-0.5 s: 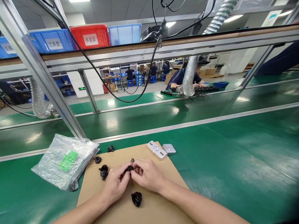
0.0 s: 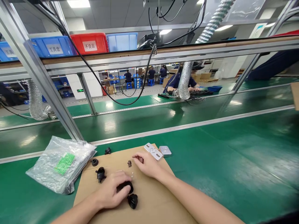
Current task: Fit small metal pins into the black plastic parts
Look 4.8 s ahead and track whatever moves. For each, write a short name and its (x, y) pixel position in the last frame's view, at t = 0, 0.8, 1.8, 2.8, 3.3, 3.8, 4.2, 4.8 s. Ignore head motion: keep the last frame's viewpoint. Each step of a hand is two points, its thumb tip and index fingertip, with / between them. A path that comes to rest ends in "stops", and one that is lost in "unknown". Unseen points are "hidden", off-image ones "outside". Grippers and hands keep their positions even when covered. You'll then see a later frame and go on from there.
black plastic part, larger: (127, 187) (128, 193) stops
round black plastic part: (108, 151) (108, 151) (108, 151) (108, 151) (108, 151) (110, 153) (111, 155) (116, 165)
small metal pin: (132, 174) (132, 174) (124, 166) (125, 169) stops
left hand: (128, 184)/(133, 182) (128, 182)/(134, 178) (125, 165)/(123, 171) (127, 167)/(124, 173) (125, 166)/(122, 173) (117, 161)/(117, 152) (114, 159)/(115, 153) (121, 167)/(120, 158)
right hand: (136, 160)/(132, 160) (136, 163)/(131, 163) (136, 167)/(135, 169) (129, 168)/(126, 170) (128, 173)/(124, 173) (130, 168)/(129, 171) stops

